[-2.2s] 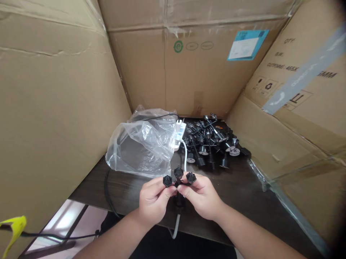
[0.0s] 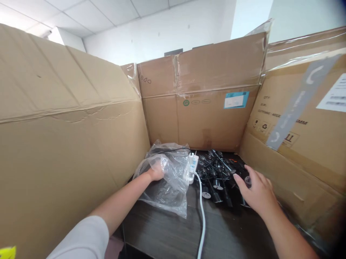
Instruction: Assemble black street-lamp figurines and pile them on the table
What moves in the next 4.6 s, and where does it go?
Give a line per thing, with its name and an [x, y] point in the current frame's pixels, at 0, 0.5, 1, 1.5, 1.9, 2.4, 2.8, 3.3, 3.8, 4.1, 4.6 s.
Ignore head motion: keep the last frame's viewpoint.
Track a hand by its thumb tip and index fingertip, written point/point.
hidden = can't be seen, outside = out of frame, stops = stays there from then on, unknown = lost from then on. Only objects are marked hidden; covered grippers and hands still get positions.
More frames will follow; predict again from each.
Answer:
black three-lantern street-lamp figurine: hidden hidden hidden hidden hidden hidden hidden [229, 194] [223, 188] [187, 193] [193, 196]
clear plastic bag: [165, 180] [165, 179] [165, 179] [164, 177] [163, 176] [161, 173] stops
left hand: [168, 170]/[169, 164] [172, 162]/[171, 158] [175, 163]/[175, 159] [177, 159]/[174, 158] [173, 174]/[173, 163] [159, 197]/[153, 203] [163, 210]/[144, 220] [202, 208]/[185, 216] [191, 190]/[194, 198] [188, 189]/[187, 190] [194, 199]/[197, 204]
right hand: [236, 174]/[243, 165] [235, 176]/[241, 166] [236, 175]/[241, 166] [240, 177]/[241, 169] [239, 177]/[242, 169] [248, 175]/[255, 164] [230, 194]/[234, 194] [227, 202]/[231, 192] [223, 202]/[226, 193] [192, 217]/[191, 206] [195, 199]/[195, 207]

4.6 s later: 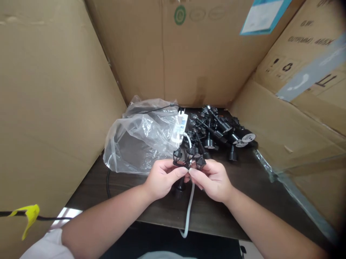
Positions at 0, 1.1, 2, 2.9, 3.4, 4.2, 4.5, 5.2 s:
black three-lantern street-lamp figurine: [186, 167] [192, 175] [140, 161] hidden hidden hidden hidden hidden
black three-lantern street-lamp figurine: hidden hidden hidden [246, 124] [225, 140] [189, 156] [195, 166] [193, 165]
left hand: [188, 170]/[190, 174] [194, 178]/[195, 183] [135, 159]/[143, 162] [151, 125]/[151, 121] [152, 128]/[150, 125] [197, 157]/[195, 161] [196, 170]/[198, 179] [194, 168]/[193, 168]
right hand: [189, 170]/[189, 179] [197, 178]/[199, 190] [253, 134]/[252, 133] [240, 134]/[252, 123] [226, 151]/[233, 141] [189, 199]/[193, 175] [204, 166]/[201, 172] [197, 166]/[201, 179]

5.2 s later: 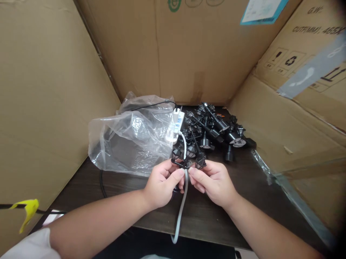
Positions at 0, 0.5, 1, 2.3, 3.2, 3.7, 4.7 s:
black three-lantern street-lamp figurine: [185, 165] [185, 165] [185, 166] [187, 168] [189, 171] [190, 170] [189, 173]
left hand: [187, 169]/[186, 169] [185, 169]/[187, 171] [185, 169]/[184, 173] [188, 175]/[188, 173] [182, 173]/[189, 166] [191, 175]/[191, 175] [189, 180]/[190, 178]
right hand: [189, 167]/[194, 181] [190, 168]/[193, 180] [189, 169]/[193, 181] [190, 171]/[192, 179] [186, 189]/[191, 188] [192, 177]/[196, 183] [193, 179]/[194, 185]

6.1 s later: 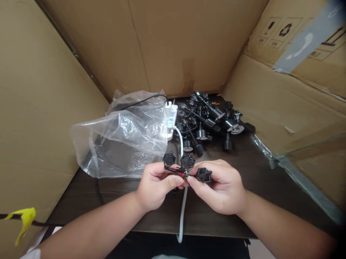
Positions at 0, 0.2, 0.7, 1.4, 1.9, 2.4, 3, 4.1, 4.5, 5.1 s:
black three-lantern street-lamp figurine: [185, 171] [185, 173] [186, 174] [188, 182] [190, 182] [148, 155] [132, 152] hidden hidden hidden
black three-lantern street-lamp figurine: hidden hidden hidden hidden hidden hidden hidden [219, 114] [219, 95] [173, 153]
clear plastic bag: [121, 137] [121, 137] [121, 137] [121, 137] [121, 137] [121, 137] [126, 141] [128, 141] [121, 138] [121, 138]
left hand: [183, 179]/[184, 177] [184, 181]/[183, 177] [186, 183]/[186, 179] [190, 189]/[191, 192] [188, 189]/[192, 189] [150, 164]/[150, 163] [128, 156]/[126, 156] [127, 136]/[127, 134] unknown
right hand: [190, 178]/[191, 185] [191, 178]/[191, 186] [189, 179]/[194, 192] [193, 185]/[197, 196] [192, 189]/[193, 194] [202, 173]/[196, 161] [202, 140]/[201, 143] [213, 116]/[209, 111] [225, 120]/[227, 105] [175, 184]/[173, 173]

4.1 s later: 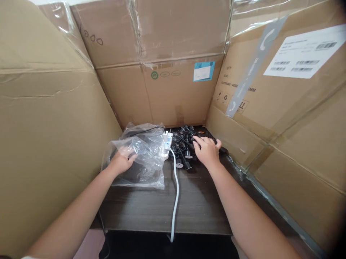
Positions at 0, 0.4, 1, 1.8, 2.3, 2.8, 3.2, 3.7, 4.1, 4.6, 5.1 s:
black three-lantern street-lamp figurine: [199, 140] [193, 130] [167, 162] [173, 172] [172, 172] [172, 173] [171, 172] [171, 172] [172, 172] [176, 173] [176, 173]
right hand: [195, 141]/[193, 138] [198, 144]/[198, 135] [169, 184]/[167, 174] [176, 174]/[179, 182] [175, 174]/[176, 182] [175, 177]/[173, 182] [173, 173]/[179, 182] [173, 173]/[176, 182] [173, 174]/[177, 184] [178, 173]/[181, 179] [176, 173]/[180, 179]

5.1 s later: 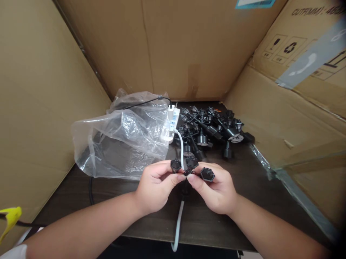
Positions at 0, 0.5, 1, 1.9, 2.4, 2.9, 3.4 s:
black three-lantern street-lamp figurine: [188, 173] [190, 175] [191, 177] [192, 182] [193, 182] [192, 180] [189, 174]
left hand: [186, 174]/[187, 177] [183, 178]/[191, 183] [185, 181]/[187, 190] [181, 179]/[187, 182] [182, 177]/[186, 184] [180, 177]/[186, 180] [182, 173]/[185, 177]
right hand: [189, 174]/[194, 185] [189, 176]/[195, 188] [189, 179]/[191, 189] [195, 182]/[190, 178] [196, 181]/[193, 188] [194, 182]/[189, 181] [192, 178]/[193, 165]

